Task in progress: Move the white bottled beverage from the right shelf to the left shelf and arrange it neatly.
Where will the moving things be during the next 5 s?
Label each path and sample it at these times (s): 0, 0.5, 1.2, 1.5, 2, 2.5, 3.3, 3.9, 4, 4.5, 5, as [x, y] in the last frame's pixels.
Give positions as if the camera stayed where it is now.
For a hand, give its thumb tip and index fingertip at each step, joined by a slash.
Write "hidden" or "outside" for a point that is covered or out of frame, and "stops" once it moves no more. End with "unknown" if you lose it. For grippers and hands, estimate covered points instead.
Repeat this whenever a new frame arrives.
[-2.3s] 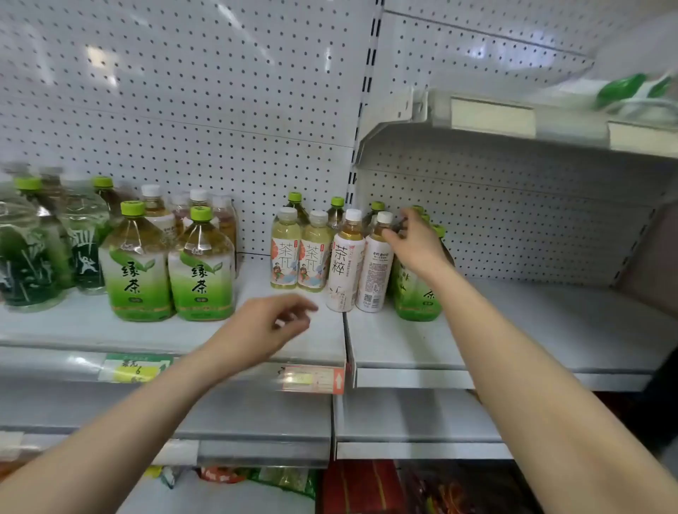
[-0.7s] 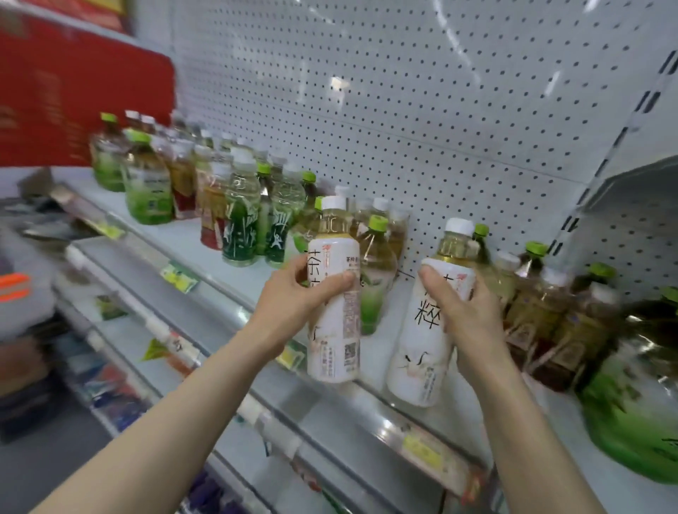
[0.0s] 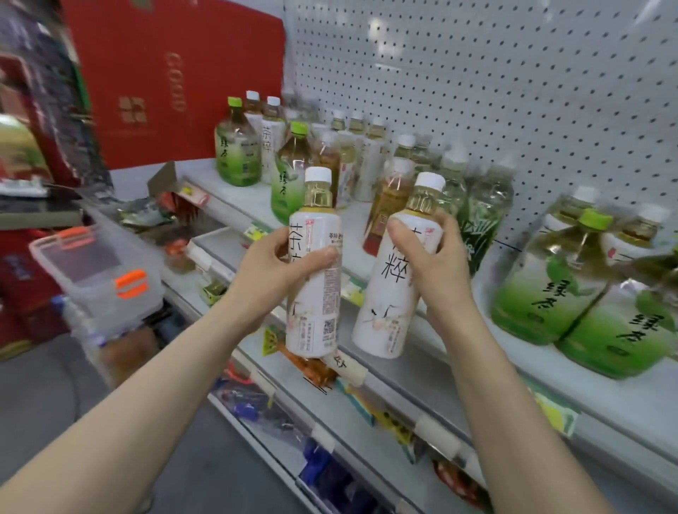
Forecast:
white-label tea bottle: [315, 270] [240, 170] [232, 131] [266, 136] [276, 139] [272, 137] [366, 85] [359, 152] [356, 151] [351, 161] [351, 161]
white-label tea bottle: [399, 271] [308, 167] [269, 74] [309, 36] [344, 126] [338, 118] [338, 118] [338, 118] [338, 118] hidden hidden
yellow tea bottle with colorful label: hidden hidden hidden hidden [340, 149] [340, 149] [342, 145] [322, 67] [312, 65] [266, 85] [257, 143]
yellow tea bottle with colorful label: hidden hidden hidden hidden [317, 133] [317, 133] [317, 133] [317, 133] [317, 133] [322, 134] [316, 90]
left hand: [336, 255]/[326, 241] [257, 156]/[253, 157] [246, 130]/[242, 113] [277, 138]/[276, 120] [287, 146]/[283, 115] [280, 139]/[279, 114] [343, 138]/[349, 139] [315, 29]/[320, 17] [305, 24]/[307, 11] [267, 42]/[272, 28] [265, 117]/[273, 103]
right hand: [390, 223]/[413, 209] [307, 134]/[327, 124] [304, 36]/[314, 57] outside/[365, 10] [360, 125]/[377, 119] [362, 115]/[384, 115] [370, 38]/[382, 43] [348, 132]/[356, 131] [343, 132]/[354, 132] [317, 132]/[325, 129] [332, 43]/[345, 59]

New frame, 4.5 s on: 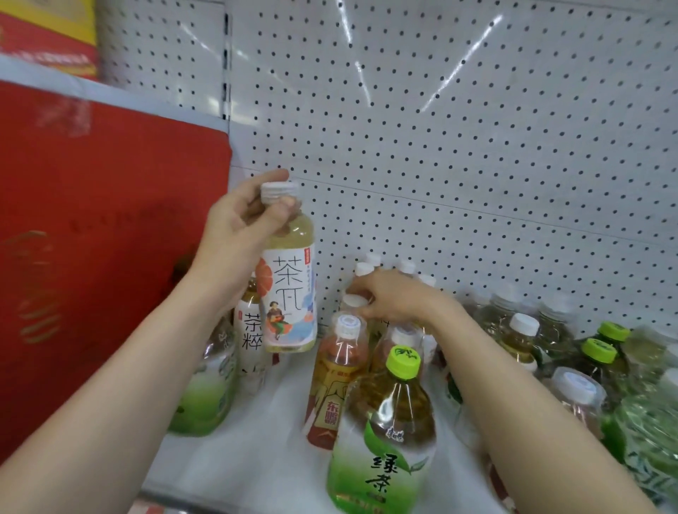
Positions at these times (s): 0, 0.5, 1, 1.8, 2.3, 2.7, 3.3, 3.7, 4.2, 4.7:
yellow tea bottle with colorful label: [287, 273] [286, 387] [292, 453] outside outside outside outside outside outside outside
yellow tea bottle with colorful label: [355, 309] [372, 265] [561, 353] outside outside outside outside outside stops
left hand: [289, 204]/[289, 178] [305, 339]/[301, 300] [325, 352]/[326, 298] outside outside outside outside outside outside outside
right hand: [349, 310]/[347, 294] [403, 201]/[405, 214] [669, 216]/[615, 251] outside outside outside outside outside outside outside

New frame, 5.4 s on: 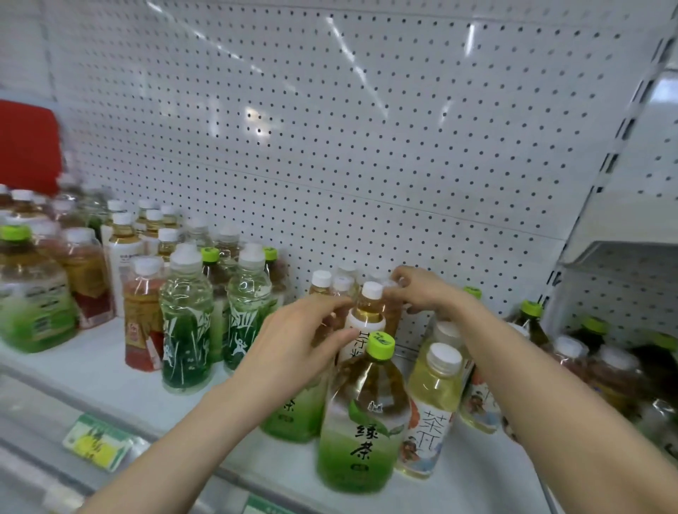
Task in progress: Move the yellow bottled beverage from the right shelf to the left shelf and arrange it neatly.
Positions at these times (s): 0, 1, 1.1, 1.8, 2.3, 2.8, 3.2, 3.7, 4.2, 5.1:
gold and red energy drink bottle: [392, 307] [262, 224] [262, 223] [263, 232] [82, 268] [38, 347] [79, 342] [126, 328] [137, 338] [124, 336]
gold and red energy drink bottle: [343, 291] [345, 299] [345, 302] [354, 214] [207, 283] [130, 353] [169, 358] [195, 353] stops
clear green sports drink bottle: [186, 320] [186, 320] [186, 320] [186, 320] [186, 320] [186, 320] [186, 320] [186, 320] [186, 320] [169, 275]
left hand: [360, 331]/[360, 295] [273, 215]/[269, 209] [274, 217]/[270, 210] [275, 224]/[274, 214] [66, 264]/[92, 248] [2, 337]/[47, 313] [54, 335]/[70, 303] [108, 330]/[109, 288] [120, 342]/[115, 293] [88, 313]/[97, 266]
right hand: [380, 290]/[389, 282] [335, 280]/[346, 270] [332, 293]/[341, 283] [393, 159]/[400, 172] [237, 197]/[242, 208] [116, 258]/[183, 264] [157, 293]/[199, 290] [180, 306]/[218, 287] [180, 302]/[220, 282] [145, 206]/[204, 211]

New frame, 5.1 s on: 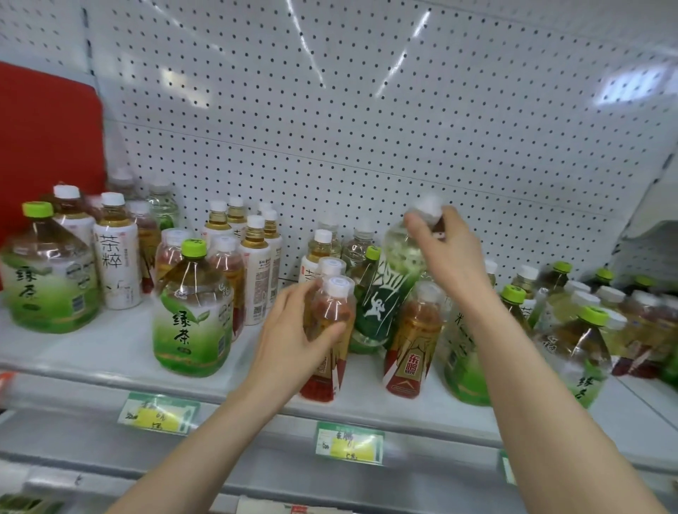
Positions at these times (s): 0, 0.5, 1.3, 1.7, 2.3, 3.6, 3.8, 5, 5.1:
white-label tea bottle: [118, 252] [118, 252] [118, 252] [118, 252] [118, 252] [118, 252] [113, 228] [220, 246] [221, 246]
clear green sports drink bottle: [394, 278] [399, 240] [352, 231] [207, 239] [48, 258] [93, 280] [92, 279] [123, 262] [123, 262]
clear green sports drink bottle: hidden hidden [445, 209] [328, 154] [168, 195] [165, 208] stops
left hand: [346, 323]/[320, 276] [426, 236]/[398, 215] [367, 208]/[358, 215] [215, 222]/[217, 225] [43, 232]/[48, 226] [102, 272]/[87, 247] [98, 275]/[83, 245] [159, 255]/[162, 233] [155, 256]/[160, 234]
right hand: [404, 214]/[422, 214] [456, 163]/[435, 187] [461, 149]/[467, 159] [365, 93]/[366, 105] [144, 145]/[179, 143] [112, 198]/[117, 183] [99, 207]/[104, 203] [205, 223]/[214, 209] [205, 223]/[214, 209]

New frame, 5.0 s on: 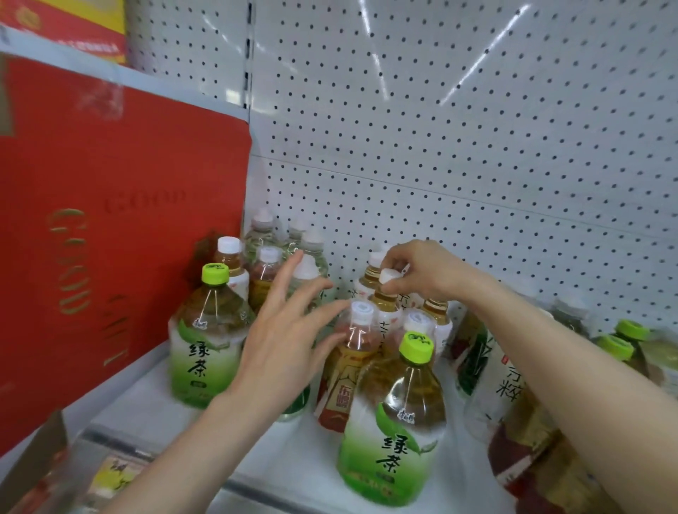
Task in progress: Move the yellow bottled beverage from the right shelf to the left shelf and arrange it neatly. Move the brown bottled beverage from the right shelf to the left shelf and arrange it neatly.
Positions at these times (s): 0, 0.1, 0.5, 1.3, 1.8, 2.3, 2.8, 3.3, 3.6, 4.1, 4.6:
white-label tea bottle: [232, 273] [232, 273] [232, 273] [326, 198] [487, 233] [497, 344] [437, 354] stops
gold and red energy drink bottle: [411, 334] [411, 334] [411, 334] [411, 334] [414, 329] [410, 315] [343, 242] [288, 370] [287, 367] [354, 394] [513, 476]
gold and red energy drink bottle: [347, 368] [347, 368] [347, 368] [347, 368] [347, 368] [347, 368] [347, 368] [345, 375] [362, 318] outside outside
left hand: [344, 337]/[343, 306] [341, 339]/[343, 308] [243, 291]/[220, 248] [255, 269]/[255, 226] [429, 322]/[434, 299] [425, 272]/[431, 248] [332, 151]/[330, 115] [301, 301]/[303, 261] [299, 298]/[301, 262] [395, 255]/[406, 222] [576, 406]/[563, 347]
right hand: [380, 289]/[382, 268] [379, 288]/[382, 268] [282, 235]/[279, 220] [369, 145]/[371, 149] [566, 177]/[562, 177] [513, 267]/[512, 255] [428, 323]/[431, 302] [341, 336]/[358, 297] [373, 238]/[394, 242] outside outside

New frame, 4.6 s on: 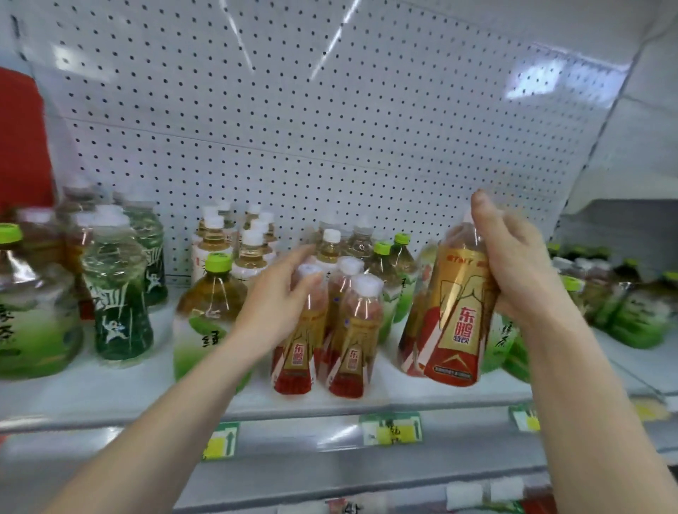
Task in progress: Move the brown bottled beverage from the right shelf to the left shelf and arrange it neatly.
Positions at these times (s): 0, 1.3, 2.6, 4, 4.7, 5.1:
gold and red energy drink bottle: [422, 323] [434, 327] [392, 346] [386, 346] stops
gold and red energy drink bottle: [299, 334] [314, 323] stops
gold and red energy drink bottle: [462, 302] [513, 237] [445, 313] [408, 251] [402, 256] [402, 256]
large green tea bottle: [403, 276] [403, 276] [423, 288] [437, 287] stops
clear green sports drink bottle: [361, 242] [361, 242] [361, 242] [361, 242] [364, 233] [371, 154]
left hand: [319, 272]/[316, 240] [467, 301]/[443, 278] [439, 319]/[414, 284] [413, 263]/[395, 256] [346, 223]/[332, 210] [379, 174]/[354, 153]
right hand: [474, 195]/[456, 227] [547, 171]/[541, 179] [413, 252]/[425, 246] [396, 227]/[397, 214] [356, 211]/[365, 209] [393, 87]/[378, 109]

